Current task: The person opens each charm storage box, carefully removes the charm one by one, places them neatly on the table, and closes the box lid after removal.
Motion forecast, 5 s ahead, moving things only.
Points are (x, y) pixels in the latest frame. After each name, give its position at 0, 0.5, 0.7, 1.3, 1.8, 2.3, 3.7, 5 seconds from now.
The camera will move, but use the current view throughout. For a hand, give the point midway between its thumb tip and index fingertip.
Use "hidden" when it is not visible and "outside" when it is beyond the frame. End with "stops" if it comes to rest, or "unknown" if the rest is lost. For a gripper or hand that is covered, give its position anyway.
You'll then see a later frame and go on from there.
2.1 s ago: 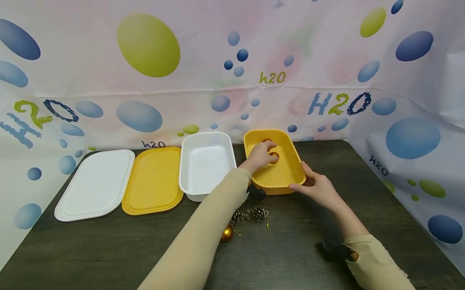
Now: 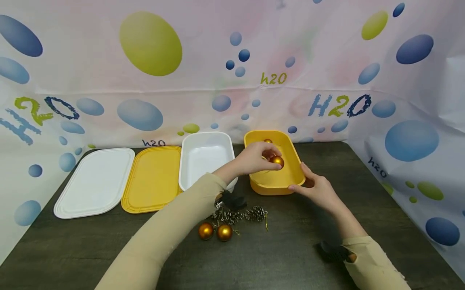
gold ball ornament: (277, 162) (249, 212) (244, 225) (243, 229) stops
left hand: (281, 163) (253, 214) (247, 228) (245, 234) (246, 233) (248, 200) (269, 144) (271, 142)

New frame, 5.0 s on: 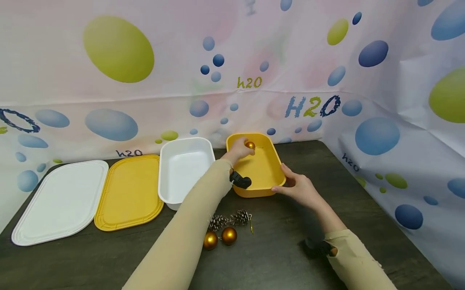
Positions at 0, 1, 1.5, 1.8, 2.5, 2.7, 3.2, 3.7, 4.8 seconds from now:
gold ball ornament: (250, 146) (254, 152) (261, 154) (261, 157) (265, 167) (266, 168) (267, 176) (265, 181) (258, 212)
left hand: (251, 145) (255, 154) (265, 157) (264, 159) (266, 167) (266, 168) (269, 175) (267, 179) (260, 215)

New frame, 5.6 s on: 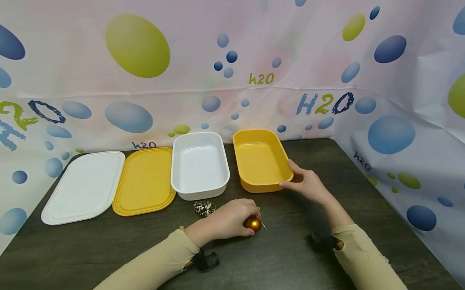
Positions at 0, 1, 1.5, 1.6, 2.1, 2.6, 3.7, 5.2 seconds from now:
white plastic lid: (84, 187) (84, 187) (84, 187) (84, 187) (84, 187) (84, 187) (84, 185) (94, 170)
left hand: (256, 228) (256, 229) (251, 223) (247, 222) (210, 208) (145, 199) (102, 209) (90, 193)
right hand: (284, 171) (284, 171) (283, 171) (282, 171) (263, 173) (233, 179) (223, 180) (222, 180)

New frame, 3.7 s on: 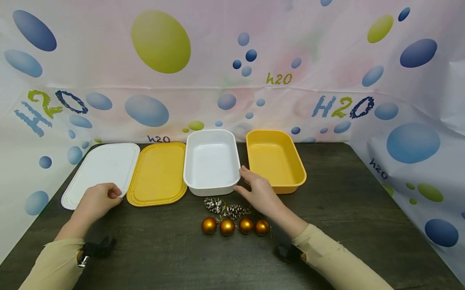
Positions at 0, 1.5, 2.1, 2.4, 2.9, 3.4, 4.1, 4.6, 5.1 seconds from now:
white plastic lid: (102, 175) (113, 161) (106, 161) (99, 167) (102, 170) (110, 158) (164, 153) (191, 154) (203, 153)
left hand: (118, 199) (108, 183) (86, 175) (79, 172) (67, 169) (67, 161) (119, 160) (147, 166) (169, 169)

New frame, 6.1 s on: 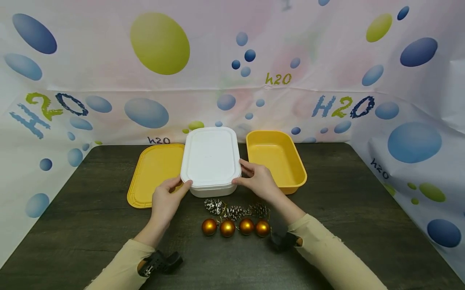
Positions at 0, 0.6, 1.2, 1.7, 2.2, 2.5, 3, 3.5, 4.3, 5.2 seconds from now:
left hand: (186, 178) (187, 180) (184, 179) (184, 181) (185, 183) (185, 183) (186, 183) (186, 182) (178, 180) (169, 202)
right hand: (234, 170) (236, 172) (236, 173) (236, 172) (234, 175) (234, 176) (234, 178) (235, 179) (239, 178) (261, 172)

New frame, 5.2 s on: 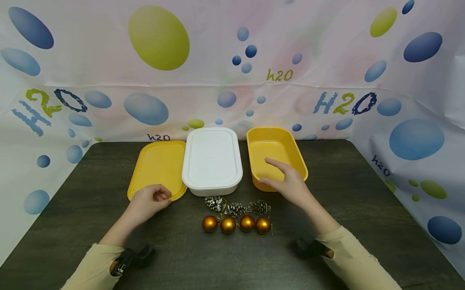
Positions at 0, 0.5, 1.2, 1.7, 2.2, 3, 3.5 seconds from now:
yellow plastic lid: (159, 172) (159, 171) (158, 171) (155, 170) (151, 164) (155, 156) (151, 153)
left hand: (169, 199) (170, 203) (167, 202) (163, 199) (153, 189) (150, 171) (135, 168)
right hand: (262, 170) (289, 168) (294, 170) unknown

